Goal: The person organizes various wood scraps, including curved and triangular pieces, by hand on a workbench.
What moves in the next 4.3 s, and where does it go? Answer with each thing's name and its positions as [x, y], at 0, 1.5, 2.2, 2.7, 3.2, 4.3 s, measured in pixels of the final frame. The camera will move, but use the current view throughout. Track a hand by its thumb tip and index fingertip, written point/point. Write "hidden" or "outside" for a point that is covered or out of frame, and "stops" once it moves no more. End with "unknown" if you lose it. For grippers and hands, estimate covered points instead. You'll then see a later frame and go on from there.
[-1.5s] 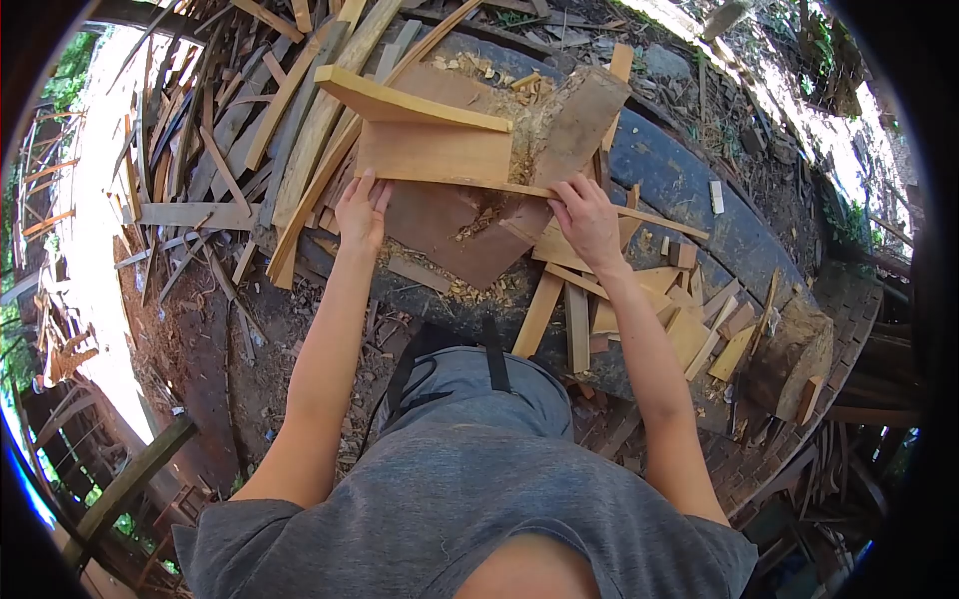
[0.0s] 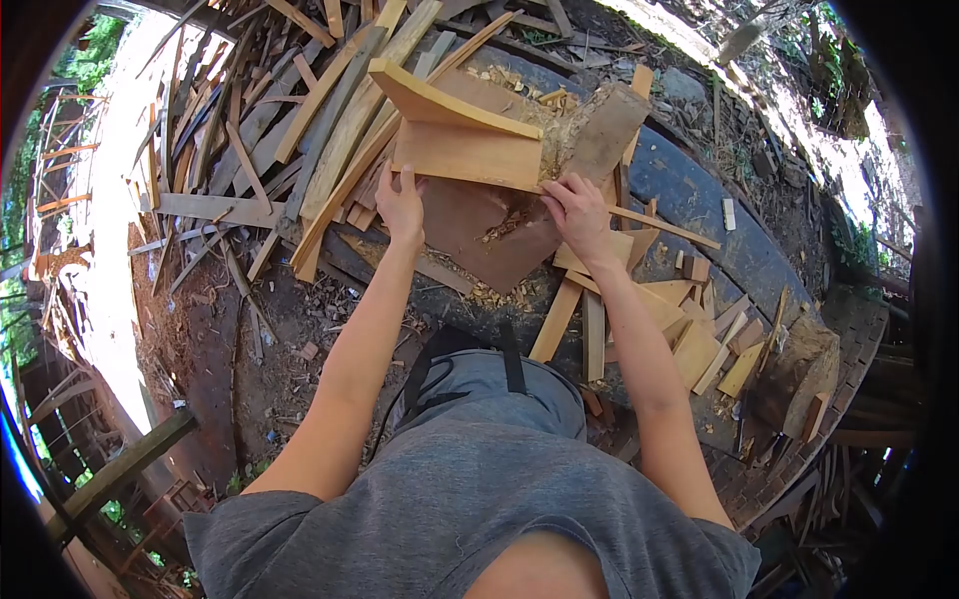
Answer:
long thin wood strip: [566, 199] [579, 199] [562, 200] [552, 201] [556, 228] [645, 340]
left hand: [407, 167]/[394, 159] [409, 166]/[403, 160] [400, 270]/[380, 256] [390, 289]/[374, 275] [423, 284]/[416, 267] [547, 321]/[542, 298]
right hand: [547, 198]/[547, 187] [544, 199]/[551, 192] [543, 198]/[549, 191] [540, 198]/[546, 188] [544, 223]/[550, 214] [627, 376]/[633, 368]

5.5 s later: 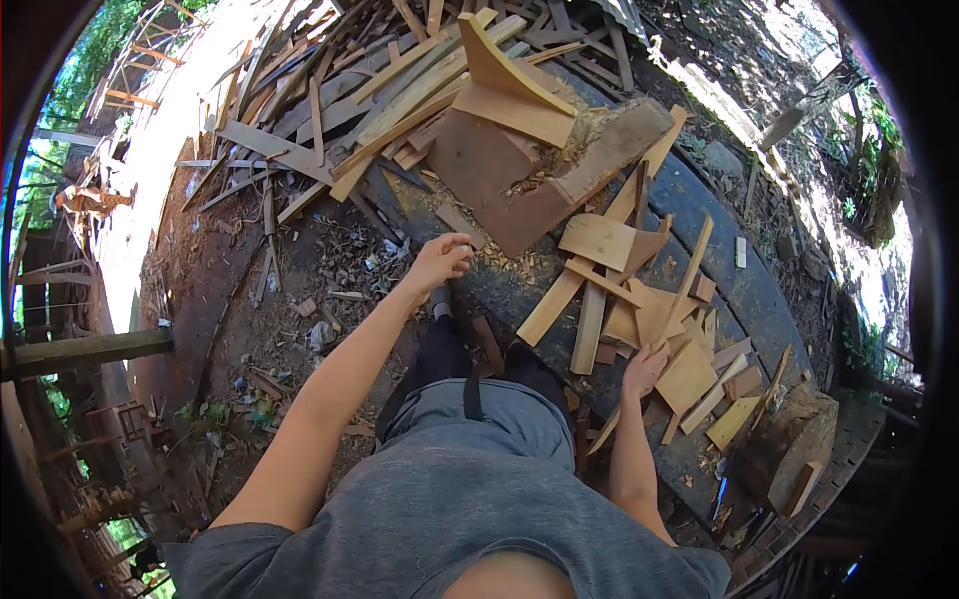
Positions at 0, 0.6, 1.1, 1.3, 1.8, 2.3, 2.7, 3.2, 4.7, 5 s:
long thin wood strip: [662, 332] [636, 314] stops
short pale wood slat: hidden [431, 95] [431, 95] [431, 95] [431, 95] [431, 95] [403, 104] stops
left hand: [466, 248]/[470, 241] [387, 212]/[394, 209] [403, 169]/[388, 167] [401, 155]/[394, 153] [417, 130]/[412, 126] [411, 122]/[410, 137] [378, 128]/[379, 124] [355, 139]/[358, 133] [351, 309]/[362, 301] [323, 274]/[329, 265]
right hand: [649, 346]/[668, 341] [554, 306]/[559, 285] [502, 330]/[505, 322] [492, 353]/[495, 347] [496, 349]/[499, 345] [493, 329]/[497, 326] [485, 340]/[490, 337] [485, 310]/[490, 308] [443, 314]/[450, 310] [411, 363]/[411, 369]

